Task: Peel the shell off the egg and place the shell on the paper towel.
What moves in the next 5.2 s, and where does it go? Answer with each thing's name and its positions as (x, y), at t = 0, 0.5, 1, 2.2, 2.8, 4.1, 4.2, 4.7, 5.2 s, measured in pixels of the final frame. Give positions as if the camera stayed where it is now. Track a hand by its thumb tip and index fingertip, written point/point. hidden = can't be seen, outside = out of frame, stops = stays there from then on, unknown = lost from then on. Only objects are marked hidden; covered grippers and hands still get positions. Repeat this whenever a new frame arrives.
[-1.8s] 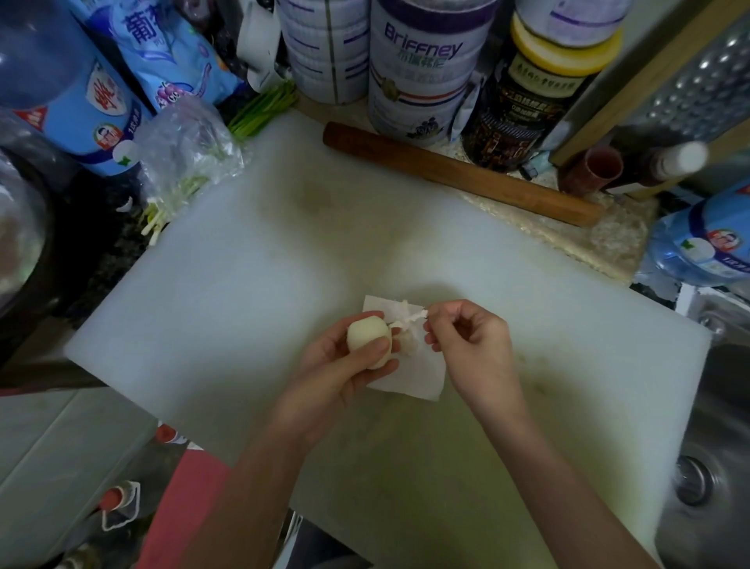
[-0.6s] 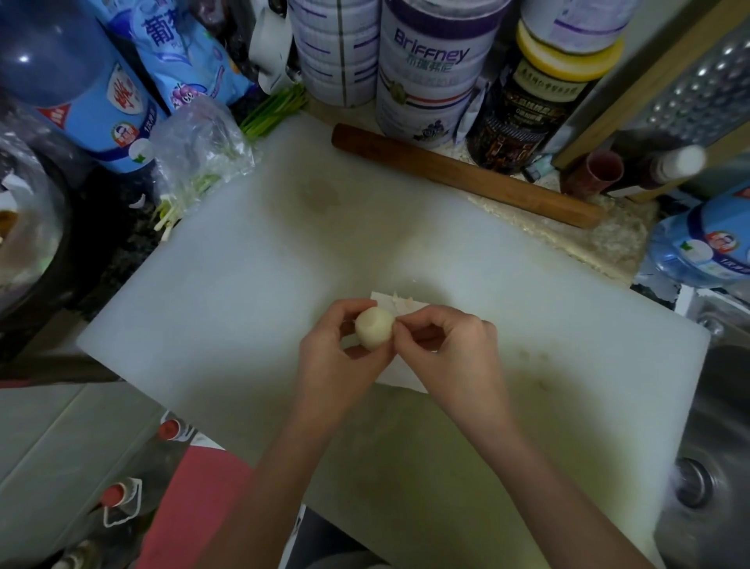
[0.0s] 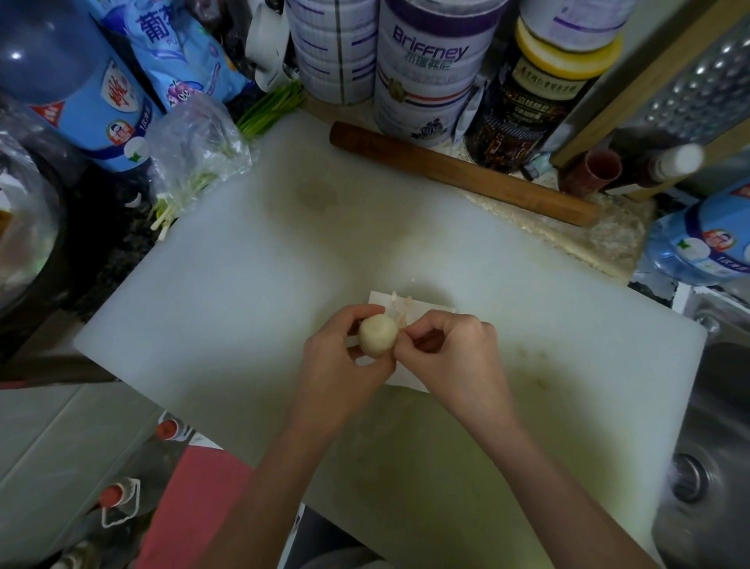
boiled egg: (377, 334) (375, 336) (370, 342) (369, 331) (374, 335) (362, 337) (362, 336) (361, 336) (368, 345)
left hand: (392, 353)/(388, 313) (386, 351)/(383, 310) (398, 343)/(391, 322) (394, 344)/(372, 309) (390, 347)/(380, 310) (384, 349)/(365, 308) (384, 348)/(365, 310) (384, 344)/(365, 311) (388, 355)/(374, 321)
right hand: (399, 338)/(396, 345) (417, 329)/(409, 335) (412, 327)/(408, 332) (391, 332)/(385, 330) (409, 335)/(402, 340) (409, 332)/(400, 323) (407, 331)/(401, 316) (394, 330)/(390, 321) (393, 340)/(385, 341)

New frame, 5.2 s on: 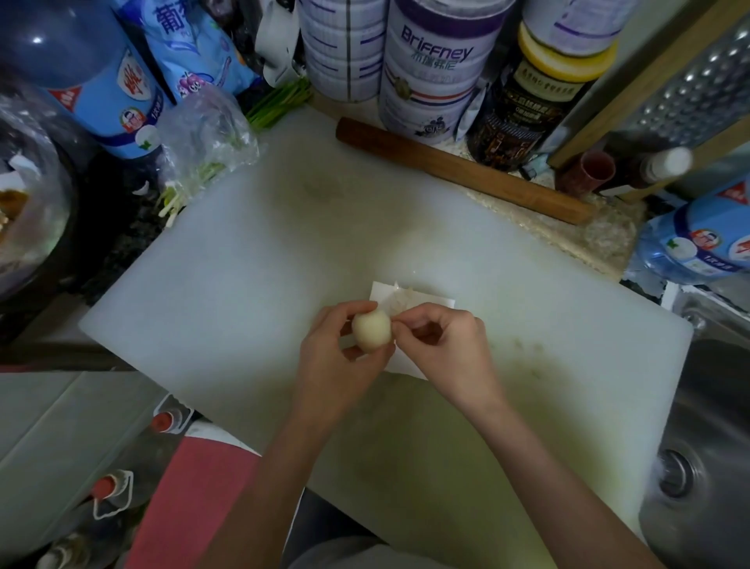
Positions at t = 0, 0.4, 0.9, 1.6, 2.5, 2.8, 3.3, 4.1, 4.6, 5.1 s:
boiled egg: (371, 330) (369, 333) (369, 333) (380, 326) (353, 316) (357, 319) (357, 316) (357, 314) (367, 301) (365, 296)
white paper towel: (400, 355) (400, 355) (400, 355) (400, 355) (400, 355) (400, 355) (400, 355) (404, 335) (407, 332) (418, 341)
left hand: (391, 341)/(378, 306) (385, 345)/(377, 308) (400, 344)/(382, 309) (405, 343)/(390, 309) (374, 327)/(364, 300) (378, 331)/(366, 303) (378, 326)/(366, 298) (377, 324)/(365, 298) (392, 308)/(376, 283) (390, 305)/(375, 277)
right hand: (396, 327)/(388, 327) (396, 333)/(390, 335) (392, 332)/(387, 332) (403, 325)/(403, 321) (412, 301)/(414, 301) (398, 288)/(398, 281) (415, 313)/(411, 317) (422, 300)/(423, 301) (423, 305)/(420, 302) (419, 266)/(421, 270)

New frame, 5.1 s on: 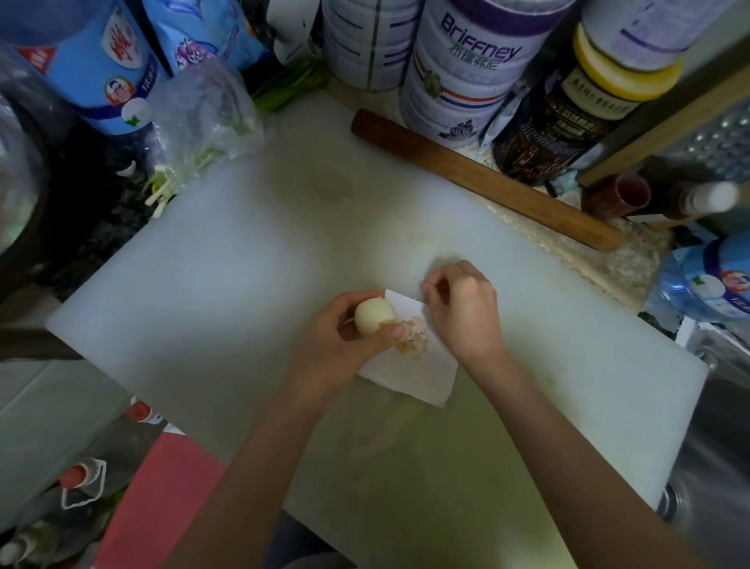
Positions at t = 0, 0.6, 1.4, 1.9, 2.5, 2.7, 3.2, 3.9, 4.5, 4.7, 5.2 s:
boiled egg: (375, 318) (385, 318) (420, 341) (430, 338) (432, 330) (426, 326) (421, 328) (412, 328) (374, 331) (378, 325) (401, 323)
left hand: (401, 330)/(387, 297) (410, 342)/(396, 294) (445, 365)/(440, 303) (452, 372)/(451, 302) (441, 355)/(452, 303) (440, 348)/(445, 298) (433, 351)/(442, 299) (421, 354)/(426, 311) (382, 346)/(385, 309) (398, 353)/(389, 305) (418, 345)/(409, 304)
right hand: (432, 283)/(433, 287) (447, 339)/(429, 320) (432, 355)/(451, 352) (454, 340)/(453, 341) (464, 336)/(454, 340) (459, 332)/(449, 333) (454, 335)/(442, 317) (463, 331)/(464, 329) (451, 339)/(444, 335) (439, 336)/(426, 327) (413, 324)/(417, 325)

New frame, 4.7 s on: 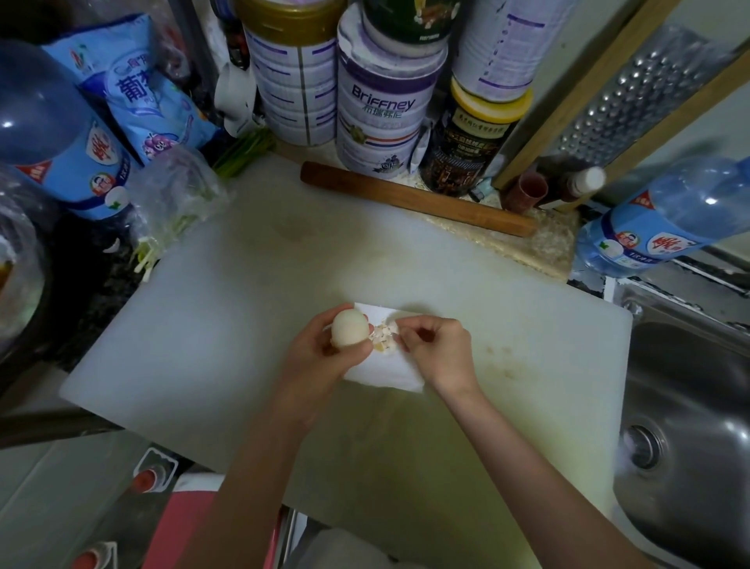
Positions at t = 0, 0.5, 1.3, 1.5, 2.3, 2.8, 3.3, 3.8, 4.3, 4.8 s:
boiled egg: (350, 330) (368, 324) (368, 329) (359, 323) (368, 315) (377, 320) (361, 318) (364, 317) (371, 319) (375, 325)
left hand: (370, 349)/(357, 313) (385, 339)/(371, 307) (382, 346)/(366, 318) (384, 341)/(364, 306) (385, 328)/(366, 304) (393, 334)/(380, 310) (379, 336)/(359, 303) (382, 336)/(361, 302) (384, 332)/(367, 306) (385, 341)/(371, 313)
right hand: (405, 331)/(393, 326) (376, 321)/(380, 322) (393, 324)/(389, 332) (397, 322)/(388, 325) (386, 312)/(379, 314) (404, 318)/(398, 326) (407, 319)/(399, 323) (396, 319)/(391, 326) (384, 321)/(381, 323) (400, 324)/(398, 333)

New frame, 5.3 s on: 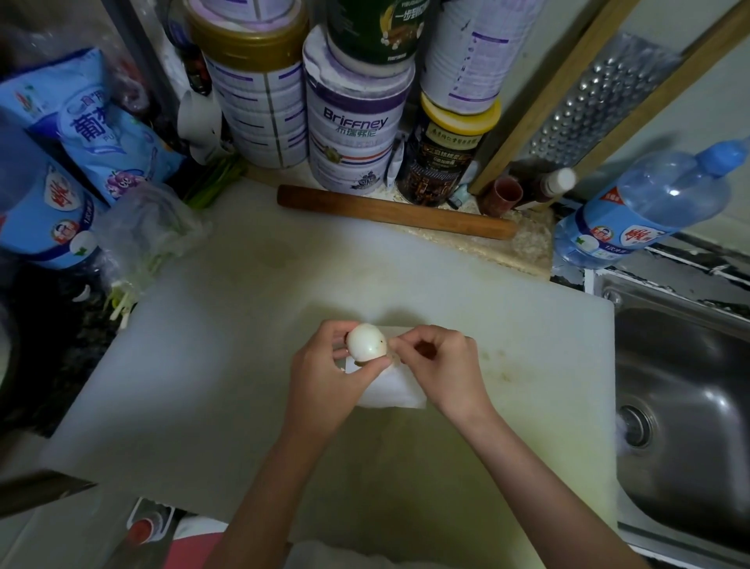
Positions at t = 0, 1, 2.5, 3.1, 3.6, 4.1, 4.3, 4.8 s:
right hand: (395, 340)/(394, 351) (396, 343)/(386, 345) (384, 338)/(380, 349) (389, 347)/(391, 353) (382, 344)/(376, 350) (395, 345)/(388, 347) (403, 342)/(397, 344) (387, 344)/(389, 352)

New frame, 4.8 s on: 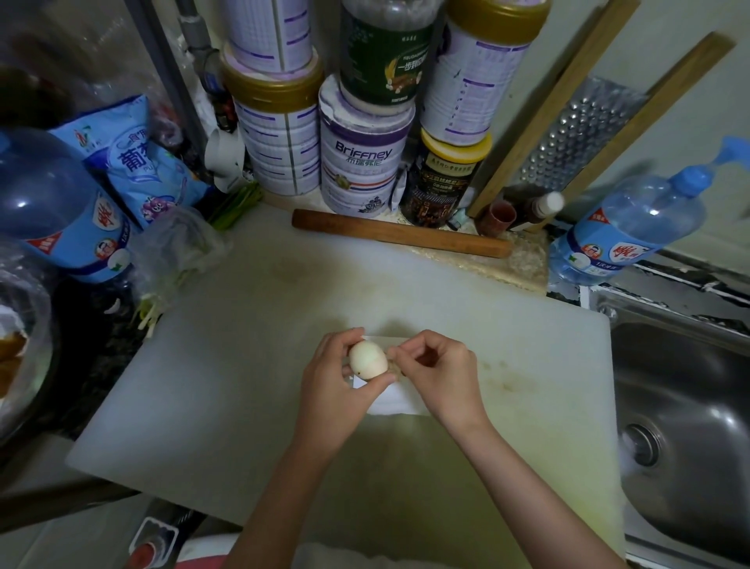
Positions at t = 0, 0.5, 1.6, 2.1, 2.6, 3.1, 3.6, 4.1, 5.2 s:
left hand: (397, 377)/(371, 335) (389, 372)/(374, 343) (397, 370)/(374, 337) (385, 366)/(369, 336) (386, 374)/(378, 342) (388, 364)/(374, 338) (388, 369)/(376, 340) (395, 370)/(380, 344) (374, 369)/(364, 338)

